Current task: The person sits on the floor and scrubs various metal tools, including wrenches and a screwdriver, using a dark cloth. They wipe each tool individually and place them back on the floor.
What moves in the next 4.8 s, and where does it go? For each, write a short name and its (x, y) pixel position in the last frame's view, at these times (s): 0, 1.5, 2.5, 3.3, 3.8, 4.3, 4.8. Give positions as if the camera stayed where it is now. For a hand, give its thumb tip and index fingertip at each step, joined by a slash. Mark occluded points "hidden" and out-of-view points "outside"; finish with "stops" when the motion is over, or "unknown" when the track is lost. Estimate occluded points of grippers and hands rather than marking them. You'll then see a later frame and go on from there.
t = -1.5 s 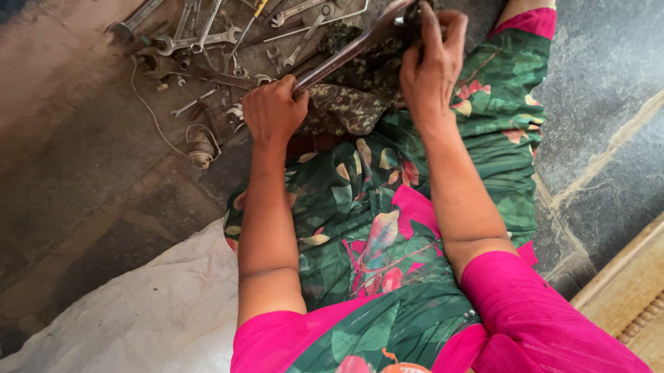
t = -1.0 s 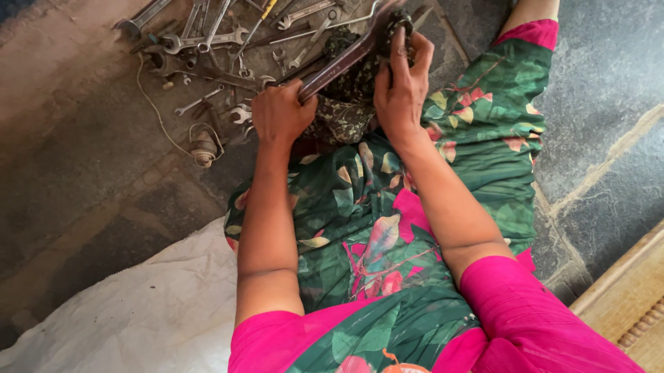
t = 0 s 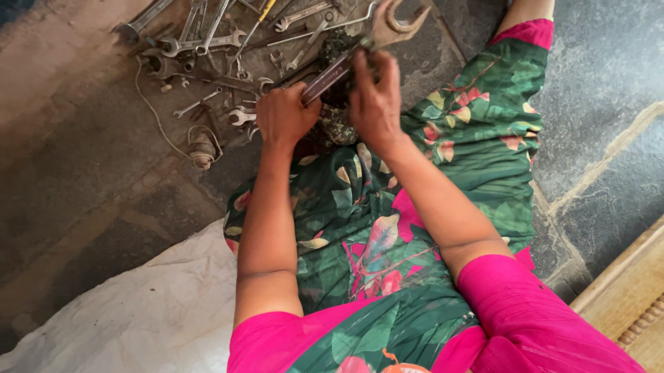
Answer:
dark camouflage-patterned cloth: (340, 95) (341, 92) (338, 92) (347, 93) (343, 97) (359, 87) (344, 94)
left hand: (317, 97)/(304, 102) (317, 86)/(300, 94) (304, 84)/(300, 72) (325, 91)/(305, 83) stops
right hand: (363, 85)/(362, 48) (373, 83)/(366, 45) (371, 81)/(367, 45) (359, 73)/(385, 39) (345, 83)/(365, 48) (372, 65)/(416, 23) (360, 76)/(377, 40)

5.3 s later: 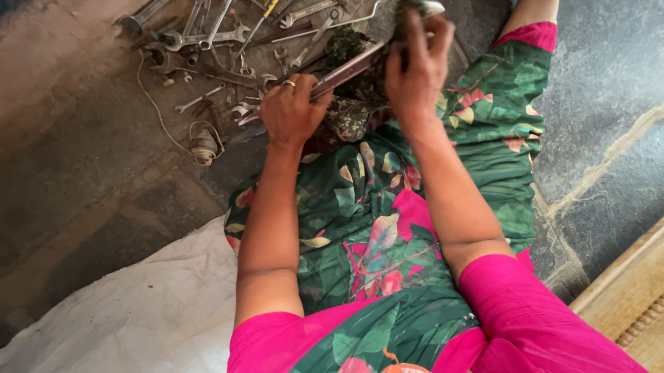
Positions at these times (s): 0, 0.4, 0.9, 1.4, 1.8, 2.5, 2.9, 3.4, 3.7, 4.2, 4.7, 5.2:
large double open-ended steel wrench: (338, 76) (330, 74) (331, 75) (330, 73) (322, 73) (321, 73) (326, 71) (326, 71) (328, 72) stops
dark camouflage-patterned cloth: (356, 88) (345, 96) (344, 96) (365, 85) (358, 77) (340, 100) (354, 80) (354, 80) (355, 94) (348, 97) (338, 99) (337, 97)
left hand: (329, 86)/(311, 86) (325, 86)/(305, 88) (327, 83)/(305, 88) (325, 80)/(305, 87) (321, 79)/(301, 84) (320, 83)/(302, 84) (314, 84)/(304, 82) (322, 84)/(304, 84) stops
right hand: (397, 50)/(407, 10) (378, 80)/(372, 38) (376, 80)/(365, 40) (405, 60)/(409, 17) (348, 109)/(334, 75) (361, 93)/(342, 65) (339, 116)/(319, 89) (348, 112)/(330, 83) (390, 77)/(384, 39) (384, 82)/(371, 48) (364, 95)/(344, 64) (366, 95)/(350, 60)

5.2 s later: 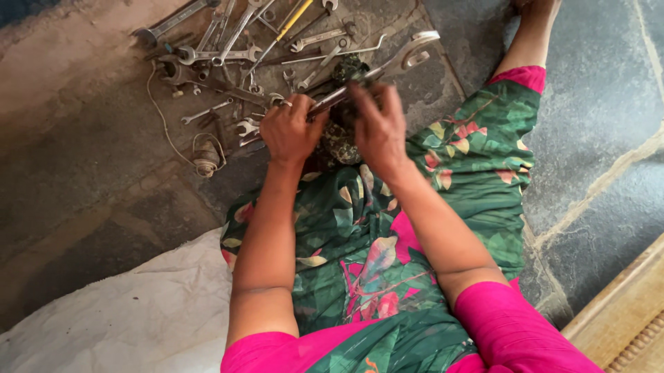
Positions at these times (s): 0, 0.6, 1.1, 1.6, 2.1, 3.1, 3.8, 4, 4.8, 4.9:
dark camouflage-patterned cloth: (341, 116) (353, 113) (358, 115) (348, 116) (343, 118) (362, 110) (372, 108) (379, 108) (373, 116) (373, 115)
left hand: (330, 105)/(309, 108) (328, 106)/(310, 111) (323, 106)/(303, 106) (324, 108)/(304, 105) (328, 107)/(307, 106) (338, 119)/(329, 124) (332, 110)/(315, 102) (334, 113)/(320, 102) (327, 110)/(313, 101) (327, 110)/(313, 102)
right hand: (369, 116)/(356, 83) (399, 90)/(398, 50) (411, 94)/(407, 59) (372, 112)/(363, 79) (372, 115)/(361, 82) (394, 104)/(386, 75) (402, 97)/(417, 61) (413, 90)/(420, 59) (421, 105)/(414, 69) (423, 102)/(418, 66)

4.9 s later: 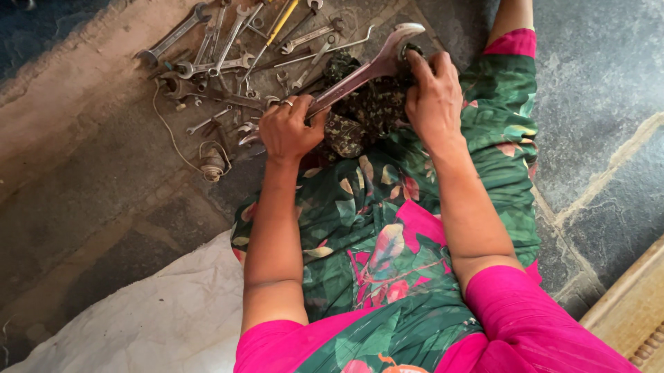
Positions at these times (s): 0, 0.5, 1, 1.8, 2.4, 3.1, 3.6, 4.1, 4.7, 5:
large double open-ended steel wrench: (331, 95) (331, 94) (334, 98) (324, 91) (360, 117) (345, 104) (340, 101) (325, 97) (325, 98) (328, 104)
dark camouflage-patterned cloth: (369, 107) (364, 108) (376, 104) (361, 111) (370, 84) (368, 98) (359, 105) (344, 103) (345, 97) (352, 106)
left hand: (323, 105)/(309, 99) (323, 105)/(309, 99) (328, 109)/(314, 101) (323, 104)/(304, 97) (343, 138)/(339, 142) (333, 112)/(343, 143) (326, 109)/(340, 141) (300, 100)/(333, 124) (296, 102)/(337, 124) (298, 107)/(331, 149)
right hand: (419, 89)/(410, 52) (400, 95)/(404, 51) (416, 79)/(418, 41) (406, 97)/(404, 56) (419, 80)/(436, 49) (401, 88)/(400, 50) (379, 104)/(363, 71) (351, 133)/(323, 117) (351, 131)/(324, 119) (373, 88)/(353, 71)

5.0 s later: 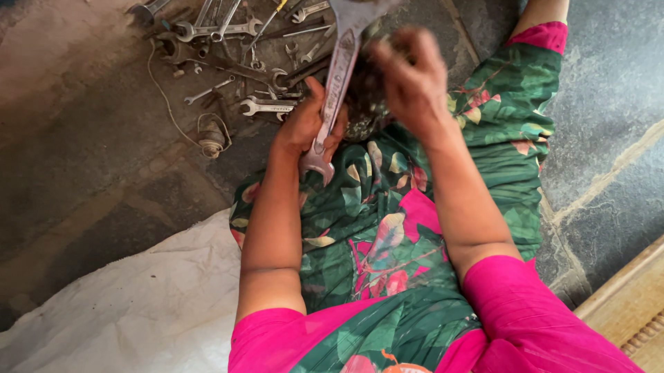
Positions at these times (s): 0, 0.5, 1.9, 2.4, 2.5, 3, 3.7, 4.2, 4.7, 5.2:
large double open-ended steel wrench: (337, 81) (332, 79) (242, 59) (252, 55) (247, 61) (231, 62) (228, 62) (223, 63) (199, 68) (200, 68)
dark camouflage-patterned cloth: (365, 85) (353, 81) (338, 70) (342, 65) (343, 68) (339, 72) (339, 72) (340, 73) (345, 80) (342, 81)
left hand: (306, 82)/(337, 130) (304, 76)/(338, 122) (225, 58)/(260, 52) (235, 59)/(269, 54) (225, 58)/(259, 52) (206, 65)/(247, 57) (203, 59)/(242, 58) (200, 64)/(240, 61) (184, 71)/(211, 67) (188, 71)/(216, 70)
right hand: (390, 67)/(371, 46) (363, 91)/(339, 76) (333, 119)/(297, 110) (325, 111)/(289, 98) (334, 116)/(298, 104) (326, 125)/(292, 115) (331, 126)/(301, 119) (350, 116)/(317, 99) (332, 133)/(316, 116) (322, 142)/(305, 126)

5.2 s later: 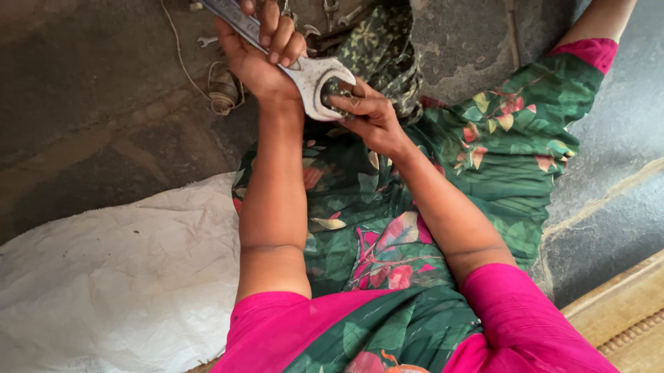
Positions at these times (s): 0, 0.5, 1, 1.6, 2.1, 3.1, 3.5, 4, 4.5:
large double open-ended steel wrench: (231, 13) (230, 13) (275, 12) (300, 15) (313, 21) (312, 22) (342, 23) (312, 24) (327, 24)
dark camouflage-patterned cloth: (379, 60) (375, 63) (376, 58) (377, 64) (378, 53) (376, 55) (378, 42) (376, 56) (380, 46)
left hand: (215, 15)/(250, 20) (205, 15)/(249, 15) (313, 21)/outside (302, 17)/(315, 15) (291, 7)/(331, 31) (289, 6)/(337, 22) (324, 16)/(366, 4) (289, 7)/(340, 13) (299, 11)/(353, 14)
right hand: (343, 121)/(331, 102) (375, 108)/(366, 79) (361, 122)/(345, 103) (344, 133)/(316, 117) (350, 101)/(326, 84) (360, 113)/(339, 97) (367, 73)/(347, 42) (359, 115)/(335, 97) (354, 84)/(332, 55)

